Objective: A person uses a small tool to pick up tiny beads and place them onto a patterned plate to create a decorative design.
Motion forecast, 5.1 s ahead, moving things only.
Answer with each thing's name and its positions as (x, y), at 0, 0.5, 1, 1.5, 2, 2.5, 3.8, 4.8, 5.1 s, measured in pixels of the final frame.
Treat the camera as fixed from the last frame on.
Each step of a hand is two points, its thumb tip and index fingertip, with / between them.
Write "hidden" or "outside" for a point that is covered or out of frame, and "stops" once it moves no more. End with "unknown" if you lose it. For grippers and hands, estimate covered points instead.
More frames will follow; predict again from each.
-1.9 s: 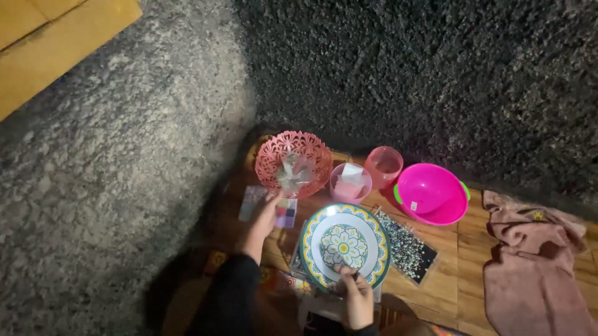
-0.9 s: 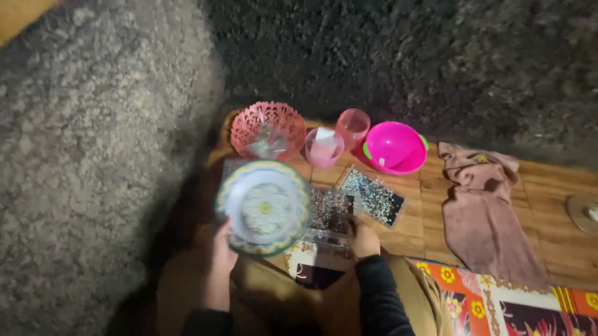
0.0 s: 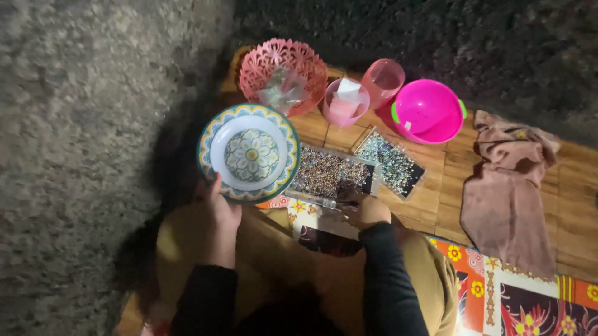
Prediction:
patterned plate with green and yellow rim: (249, 154) (241, 146) (249, 155) (250, 151) (257, 155) (263, 160) (285, 177) (262, 165) (261, 166)
left hand: (215, 168)/(206, 169) (206, 164)/(214, 158) (212, 169)/(221, 167) (214, 166)/(223, 164) (218, 168)/(229, 165) (220, 169)/(232, 165) (246, 171)/(250, 172) (221, 171)/(227, 170) (222, 169)/(230, 169)
right hand: (348, 211)/(349, 204) (354, 191)/(359, 186) (328, 193)/(326, 190) (348, 184)/(349, 181) (336, 187)/(339, 184) (327, 189)/(328, 185) (327, 194)/(332, 185) (333, 190)/(334, 185) (336, 188)/(338, 181)

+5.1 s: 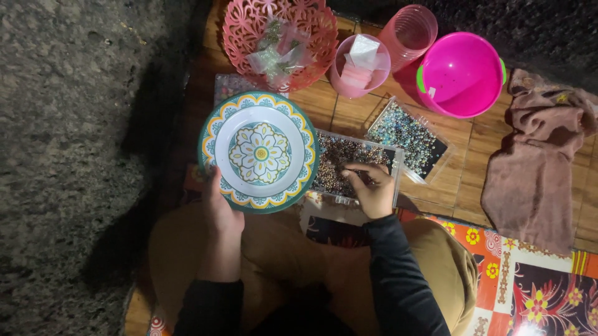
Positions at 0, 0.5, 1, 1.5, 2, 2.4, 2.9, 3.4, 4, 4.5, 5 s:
patterned plate with green and yellow rim: (259, 152) (255, 151) (252, 149) (255, 150) (260, 152) (255, 149) (254, 148) (264, 153) (251, 147) (246, 147) (236, 144)
left hand: (213, 160)/(221, 157) (209, 158)/(217, 155) (203, 160)/(213, 156) (208, 159)/(218, 156) (209, 158)/(219, 153) (207, 162)/(216, 158) (207, 160)/(214, 157) (215, 157)/(222, 152) (199, 161)/(215, 156) (198, 159)/(209, 156) (192, 165)/(203, 160)
right hand: (345, 175)/(348, 168) (348, 150)/(355, 144) (345, 148)/(351, 144) (346, 149)/(352, 147) (345, 147)/(353, 142) (338, 149)/(344, 142) (338, 149)/(343, 142) (341, 149)/(347, 140) (340, 150)/(344, 144) (329, 152)/(333, 146) (324, 144)/(329, 140)

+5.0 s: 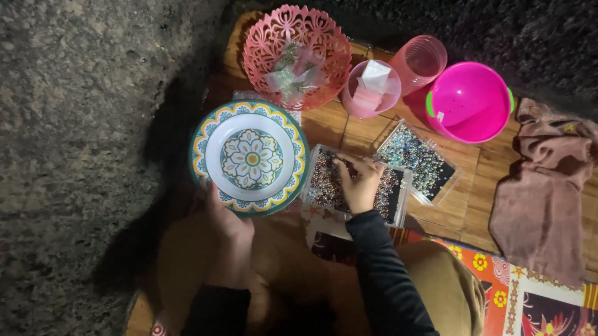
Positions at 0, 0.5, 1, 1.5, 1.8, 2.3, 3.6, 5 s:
patterned plate with green and yellow rim: (249, 158) (254, 159) (266, 163) (257, 161) stops
left hand: (208, 176)/(218, 171) (210, 176)/(221, 172) (220, 173)/(230, 170) (209, 174)/(223, 167) stops
right hand: (334, 160)/(338, 156) (331, 161)/(336, 160) (322, 167)/(326, 160) (331, 161)/(337, 161) (333, 162)/(336, 163) (335, 162)/(338, 157) (327, 158)/(328, 155) (330, 159)/(333, 156)

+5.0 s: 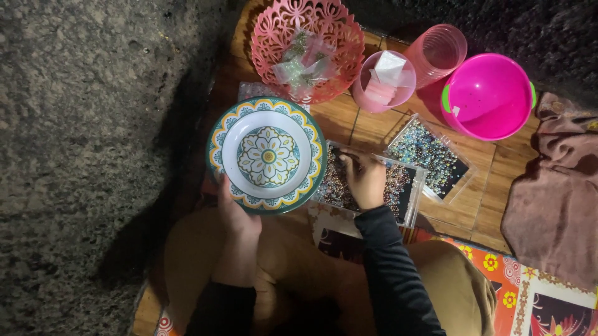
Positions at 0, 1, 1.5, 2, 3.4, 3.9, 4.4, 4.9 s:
right hand: (341, 157)/(343, 154) (340, 154)/(343, 150) (341, 157)/(344, 152) (349, 156)/(347, 148) (340, 156)/(339, 152) (335, 157)/(334, 153) (359, 152)/(358, 146) (339, 162)/(339, 156)

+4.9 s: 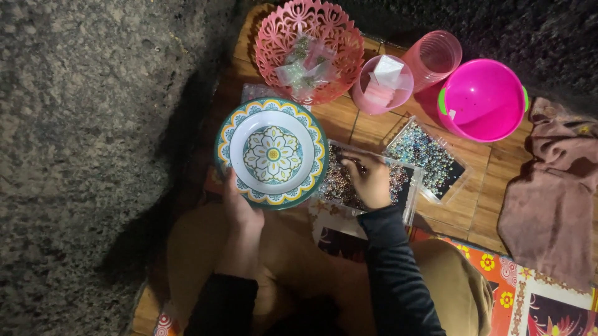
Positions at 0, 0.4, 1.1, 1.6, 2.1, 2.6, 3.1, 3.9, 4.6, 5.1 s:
patterned plate with green and yellow rim: (272, 153) (271, 153) (263, 148) (264, 149) (265, 150) (276, 164) (266, 175) (284, 182) (319, 233) (317, 233)
left hand: (227, 164)/(236, 160) (227, 165)/(234, 161) (219, 163)/(231, 159) (219, 163)/(231, 159) (222, 163)/(231, 158) (232, 172)/(232, 167) (225, 202)/(222, 185) (261, 218)/(236, 192) (257, 262)/(273, 237) (258, 257)/(271, 234)
right hand: (342, 160)/(342, 154) (345, 160)/(344, 155) (334, 169)/(332, 164) (333, 172)/(330, 168) (336, 173)/(333, 169) (350, 174)/(352, 166) (332, 180)/(333, 175) (360, 186)/(360, 180) (357, 264)/(361, 256) (354, 251)/(351, 246)

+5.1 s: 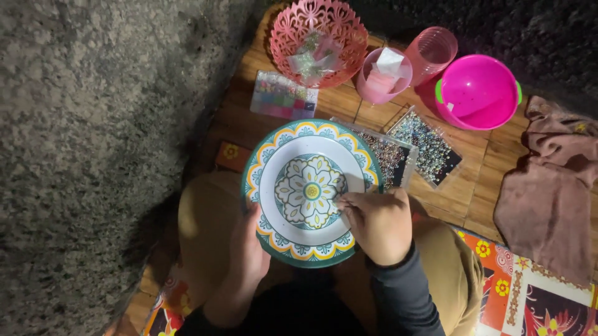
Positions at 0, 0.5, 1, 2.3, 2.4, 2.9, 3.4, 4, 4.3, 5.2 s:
patterned plate with green and yellow rim: (312, 192) (320, 199) (321, 202) (296, 159) (285, 144) (271, 133) (271, 131) (268, 133) (269, 133) (273, 134)
left hand: (256, 208)/(270, 192) (264, 204)/(279, 192) (263, 204)/(280, 192) (243, 162)/(259, 158) (234, 153)/(245, 146) (225, 149)/(235, 143) (224, 146)/(236, 139) (224, 147)/(234, 143) (223, 146)/(233, 141) (227, 144)/(240, 139)
right hand: (346, 206)/(344, 201) (400, 223)/(394, 224) (403, 227)/(395, 223) (415, 163)/(395, 161) (406, 156)/(390, 159) (335, 167)/(339, 159) (334, 168)/(336, 163) (348, 151)/(356, 146) (335, 156)/(339, 154) (345, 158)/(351, 154)

